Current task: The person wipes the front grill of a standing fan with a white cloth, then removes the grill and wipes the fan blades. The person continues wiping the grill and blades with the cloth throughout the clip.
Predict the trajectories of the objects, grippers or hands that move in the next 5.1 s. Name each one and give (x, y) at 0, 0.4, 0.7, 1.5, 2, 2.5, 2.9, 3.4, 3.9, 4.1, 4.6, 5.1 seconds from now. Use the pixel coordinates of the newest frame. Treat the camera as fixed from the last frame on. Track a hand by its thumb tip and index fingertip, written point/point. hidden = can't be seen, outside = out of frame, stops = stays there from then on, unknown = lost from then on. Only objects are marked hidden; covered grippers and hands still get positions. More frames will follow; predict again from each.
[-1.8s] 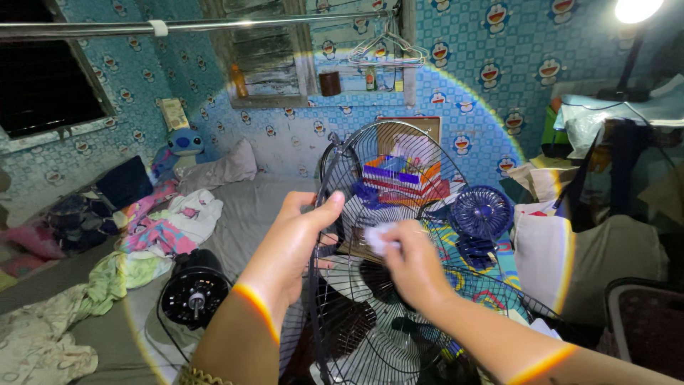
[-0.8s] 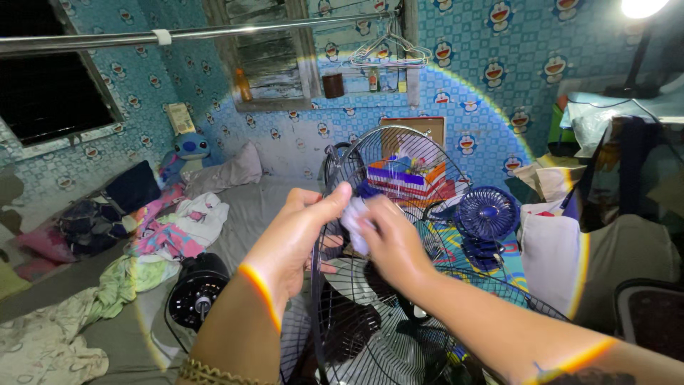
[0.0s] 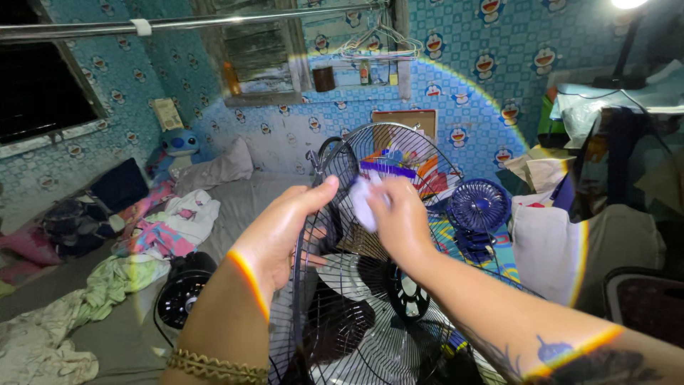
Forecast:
black wire fan grill: (395, 278) (389, 281) (390, 277) (394, 281) (392, 280) (393, 282) (400, 276) (397, 282) (391, 284) (388, 285) (408, 283) (408, 285)
small white cloth: (364, 201) (359, 236) (334, 176) (369, 217) (370, 217) (372, 204) (379, 157) (355, 160) (335, 157) (325, 159) (420, 122) (428, 139)
left hand: (331, 179)/(331, 199) (321, 171)/(328, 197) (329, 168)/(342, 178) (336, 188)/(331, 187) (334, 190)/(325, 187) (333, 199)/(320, 176) (340, 195)/(337, 176) (337, 175)/(331, 174) (311, 158)/(336, 185) (317, 159)/(339, 174) (355, 189)/(346, 174) (345, 197)/(352, 161)
right hand: (369, 196)/(375, 190) (364, 230)/(369, 223) (336, 178)/(342, 170) (374, 220)/(378, 213) (372, 222)/(377, 214) (379, 209)/(385, 205) (371, 175)/(384, 167) (348, 173)/(356, 162) (341, 155)/(334, 151) (338, 152)/(338, 143) (423, 123)/(429, 120) (444, 139)/(443, 129)

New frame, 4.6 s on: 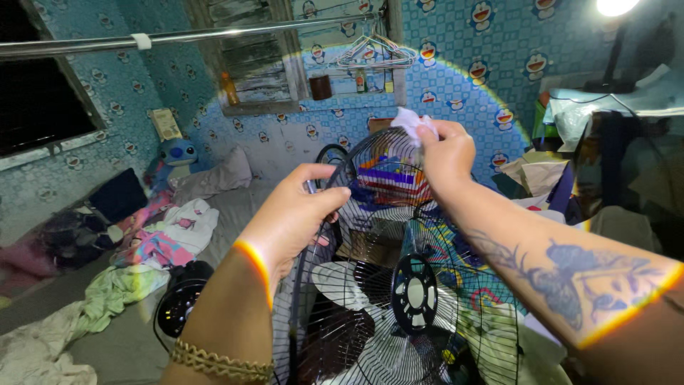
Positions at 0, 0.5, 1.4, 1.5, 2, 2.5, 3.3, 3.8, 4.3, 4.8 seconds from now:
black wire fan grill: (402, 284) (402, 287) (389, 287) (388, 284) (391, 280) (393, 283) (399, 289) (389, 298) (412, 249) (414, 265)
small white cloth: (413, 125) (421, 142) (384, 214) (374, 204) (353, 206) (348, 210) (373, 233) (423, 213) (402, 114) (388, 131)
left hand: (348, 192)/(339, 177) (338, 199)/(345, 164) (317, 209)/(327, 173) (311, 207)/(321, 172) (318, 198)/(332, 165) (328, 191)/(337, 162) (336, 119)/(329, 159) (350, 165)/(339, 179) (325, 131)/(331, 132) (335, 171)/(333, 158)
right hand: (415, 126)/(421, 123) (436, 141)/(435, 132) (389, 216)/(390, 211) (378, 212)/(383, 205) (361, 217)/(366, 212) (350, 225)/(355, 217) (374, 249)/(378, 245) (421, 202)/(419, 191) (400, 128)/(400, 121) (395, 135)/(395, 132)

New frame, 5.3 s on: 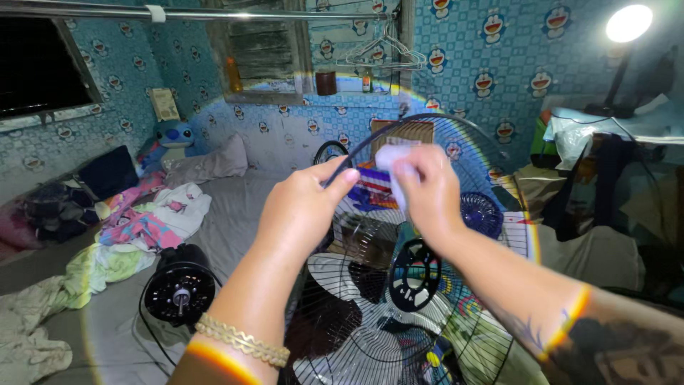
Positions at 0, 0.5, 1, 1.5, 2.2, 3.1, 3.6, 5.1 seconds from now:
black wire fan grill: (415, 267) (406, 270) (404, 270) (414, 272) (422, 280) (419, 288) (415, 294) (400, 296)
small white cloth: (393, 166) (409, 166) (411, 188) (401, 168) (391, 175) (434, 179) (464, 160) (418, 274)
left hand: (352, 176)/(348, 160) (348, 178)/(328, 171) (338, 181)/(325, 175) (347, 187)/(339, 180) (369, 177)/(345, 180) (383, 174)/(381, 164) (356, 194)/(375, 180) (339, 201)/(361, 181)
right hand: (402, 172)/(402, 166) (421, 162)/(423, 160) (420, 189)/(421, 181) (405, 174)/(408, 168) (398, 166)/(401, 158) (436, 185)/(439, 176) (470, 156)/(469, 146) (421, 279)/(420, 271)

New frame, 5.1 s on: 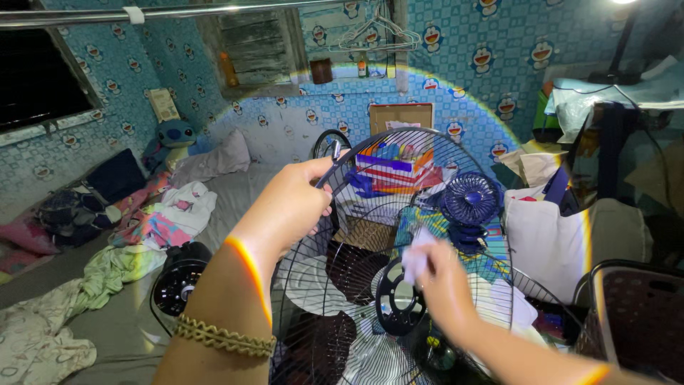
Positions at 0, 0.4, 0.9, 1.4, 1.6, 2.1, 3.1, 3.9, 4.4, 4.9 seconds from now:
small white cloth: (416, 258) (389, 237) (406, 250) (376, 271) (406, 325) (425, 333) (385, 255) (419, 218) (425, 193) (433, 198)
left hand: (327, 190)/(348, 168) (332, 191)/(351, 169) (329, 192)/(348, 163) (323, 191)/(345, 164) (321, 196)/(343, 170) (316, 202)/(334, 172) (319, 201)/(337, 186) (314, 221)/(322, 185) (320, 221)/(340, 181) (334, 197)/(354, 175)
right hand: (419, 263)/(417, 255) (388, 245)/(391, 240) (409, 263)/(411, 254) (381, 277)/(384, 269) (409, 321)/(404, 311) (429, 329)/(421, 316) (391, 249)/(388, 243) (417, 228)/(422, 221) (417, 197)/(424, 194) (428, 200)/(436, 194)

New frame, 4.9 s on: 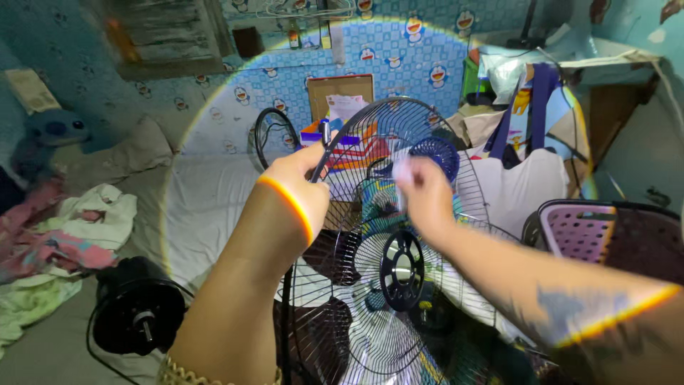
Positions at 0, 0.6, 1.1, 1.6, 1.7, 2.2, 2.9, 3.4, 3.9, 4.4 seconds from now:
black wire fan grill: (393, 261) (383, 272) (395, 281) (396, 281) (399, 281) (387, 281) (400, 252) (402, 254) (407, 261) (399, 281)
small white cloth: (403, 173) (371, 202) (377, 224) (371, 115) (406, 115) (416, 111) (410, 67) (388, 81) (414, 97) (403, 142)
left hand: (318, 187)/(334, 159) (304, 198)/(316, 165) (314, 203)/(317, 159) (320, 204)/(333, 164) (337, 183)/(344, 136) (324, 190)/(333, 139) (275, 219)/(268, 153) (260, 258)/(249, 190) (236, 198)/(208, 160) (346, 161)/(352, 147)
right hand: (398, 176)/(405, 169) (367, 208)/(367, 203) (375, 224)/(376, 220) (389, 115)/(387, 107) (406, 105)/(408, 98) (421, 121)/(428, 112) (428, 50)/(417, 33) (402, 60)/(390, 46) (416, 83)/(410, 78) (405, 134)/(396, 124)

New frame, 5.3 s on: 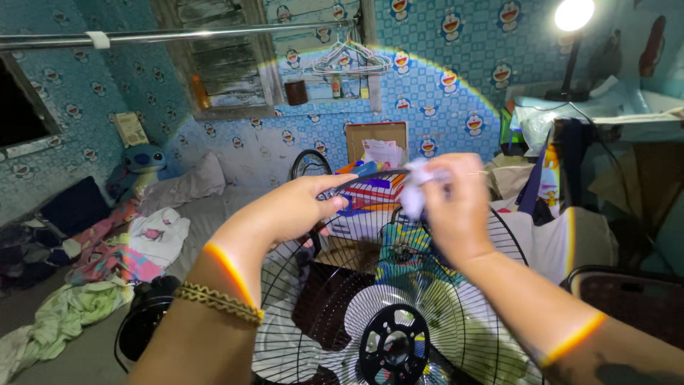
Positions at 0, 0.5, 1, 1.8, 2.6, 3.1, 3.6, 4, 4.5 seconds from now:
black wire fan grill: (393, 319) (398, 320) (396, 321) (393, 321) (391, 268) (382, 242) (395, 255) (410, 267) (356, 242)
small white cloth: (418, 186) (375, 236) (411, 212) (426, 268) (381, 200) (403, 142) (436, 182) (431, 179) (401, 164)
left hand: (343, 204)/(359, 185) (345, 202)/(359, 184) (345, 203)/(359, 185) (337, 210)/(352, 190) (269, 158)/(282, 166) (224, 165)/(242, 158) (251, 200)/(262, 166) (256, 231)/(278, 180) (208, 186)/(243, 156)
right hand: (426, 184)/(428, 174) (380, 247)/(375, 235) (421, 219)/(420, 208) (429, 273)/(429, 263) (385, 208)/(377, 194) (403, 149)/(398, 138) (440, 186)/(431, 178) (447, 179)/(432, 174) (404, 169)/(401, 160)

